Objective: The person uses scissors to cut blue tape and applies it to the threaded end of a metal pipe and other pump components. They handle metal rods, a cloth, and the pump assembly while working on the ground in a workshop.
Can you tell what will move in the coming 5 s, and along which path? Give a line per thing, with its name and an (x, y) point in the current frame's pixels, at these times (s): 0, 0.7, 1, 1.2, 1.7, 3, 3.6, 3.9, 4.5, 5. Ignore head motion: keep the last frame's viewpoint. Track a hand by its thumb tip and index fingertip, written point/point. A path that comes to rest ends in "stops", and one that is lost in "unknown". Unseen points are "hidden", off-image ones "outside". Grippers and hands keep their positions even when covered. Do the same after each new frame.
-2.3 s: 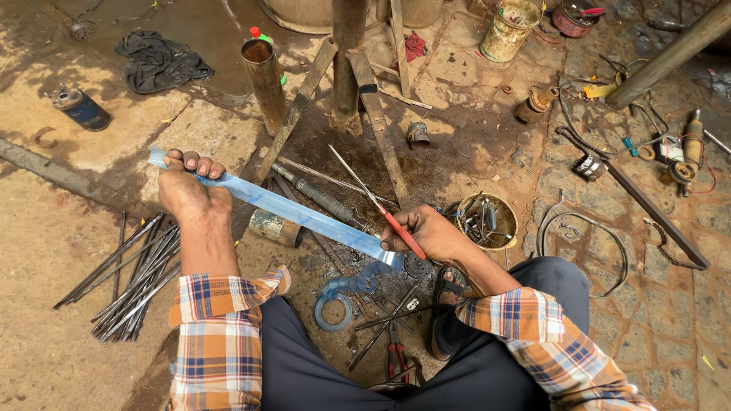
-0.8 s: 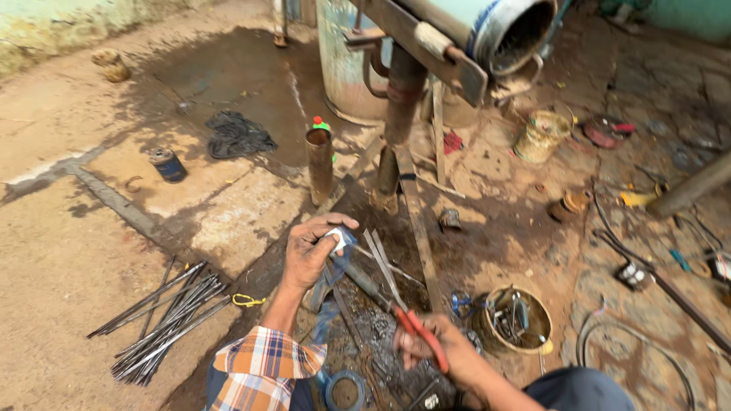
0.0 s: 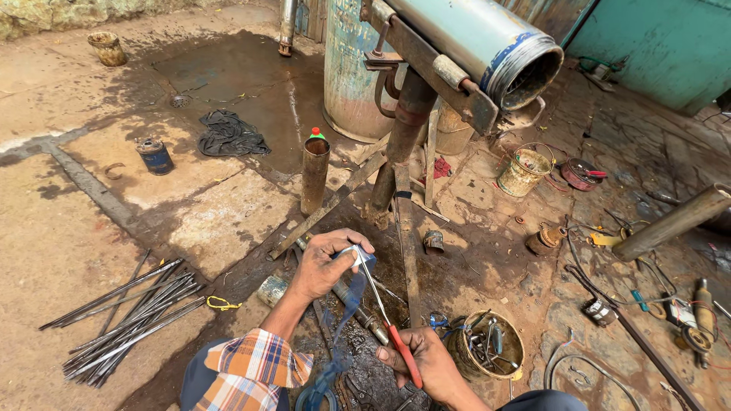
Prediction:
red-handled scissors: (391, 326) (399, 317) (400, 319) (398, 313) (428, 298) (465, 276) (472, 276) (470, 285) (477, 279) (467, 273)
blue tape roll with loose length: (335, 348) (350, 343) (356, 343) (364, 338) (392, 327) (351, 342) (362, 334) (367, 345) (369, 340) (379, 346)
blue tape strip: (355, 258) (383, 267) (398, 269) (413, 270) (443, 285) (189, 401) outside stops
left hand: (358, 255)/(356, 269) (376, 266)/(377, 279) (379, 266)/(382, 278) (379, 267)/(390, 270) (387, 277)/(398, 286) (258, 393)/(255, 384) (248, 403)/(245, 396) (248, 391)/(244, 387) (249, 377)/(245, 377) (306, 298)/(304, 298)
right hand: (379, 351)/(390, 364) (388, 340)/(399, 354) (390, 340)/(401, 354) (386, 334)/(400, 346) (410, 302)/(416, 297) (440, 303)/(446, 300) (444, 298)/(449, 294) (443, 302)/(446, 299) (450, 300)/(453, 297) (440, 294)/(442, 291)

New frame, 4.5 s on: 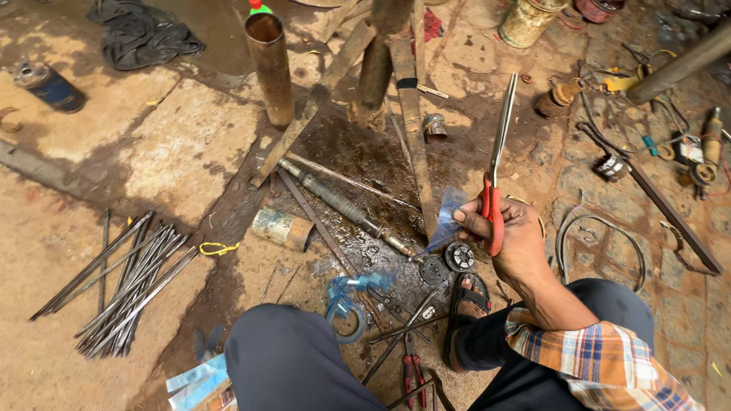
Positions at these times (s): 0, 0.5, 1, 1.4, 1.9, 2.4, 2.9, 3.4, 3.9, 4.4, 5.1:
red-handled scissors: (492, 185) (479, 181) (496, 184) (487, 189) (473, 185) (471, 194) (398, 230) (416, 232) (418, 231) (416, 241) (427, 272)
blue tape roll with loose length: (371, 281) (385, 287) (400, 301) (391, 313) (391, 316) (399, 315) (377, 307) (383, 301) (391, 296) (388, 299) (352, 293)
blue tape strip: hidden (284, 244) (442, 222) (433, 223) (433, 220) (416, 205) (360, 240) (295, 222) (298, 224) (318, 248) (357, 205)
left hand: (254, 319)/(249, 319) (285, 251)/(283, 249) (437, 229)/(428, 200) (442, 232)/(448, 233) (436, 226)/(442, 243) (423, 210)/(433, 222) (284, 161)/(298, 167) (169, 169)/(187, 171) (163, 171)/(183, 171) (406, 268)/(397, 244) (356, 204)/(364, 215)
right hand: (461, 217)/(463, 212) (449, 214)/(449, 208) (462, 220)/(457, 205) (456, 218)/(454, 202) (450, 216)/(449, 205) (437, 235)/(439, 207) (392, 261)/(389, 256) (416, 264)/(407, 256) (421, 266)/(415, 257) (441, 268)/(432, 261) (433, 304)/(425, 302)

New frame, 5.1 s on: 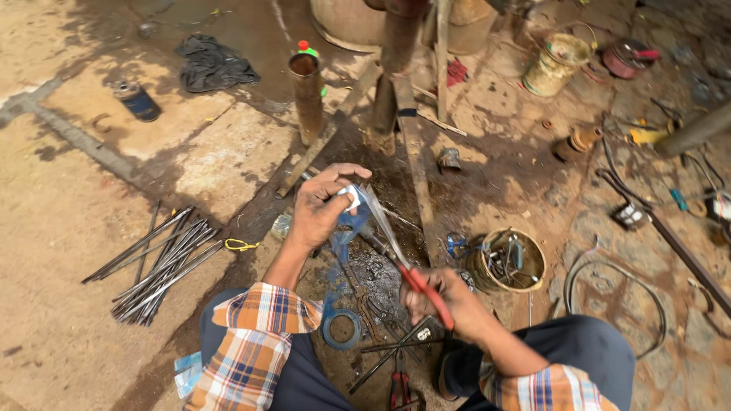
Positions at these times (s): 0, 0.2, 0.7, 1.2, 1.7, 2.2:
red-handled scissors: (408, 269) (393, 271) (392, 265) (397, 261) (396, 258) (430, 214)
blue tape roll with loose length: (337, 274) (317, 266) (327, 276) (337, 276) (339, 278) (352, 292)
blue tape strip: (351, 201) (337, 194) (344, 203) (355, 207) (360, 210) (342, 213)
left hand: (350, 200)/(356, 210) (331, 192)/(338, 205) (346, 202)/(347, 218) (361, 207)/(360, 222) (363, 210)/(366, 222) (345, 212)/(356, 213)
right hand: (408, 297)/(404, 297) (390, 299)/(393, 304) (384, 291)/(391, 296) (386, 286)/(395, 296) (385, 280)/(400, 294) (413, 236)/(413, 227)

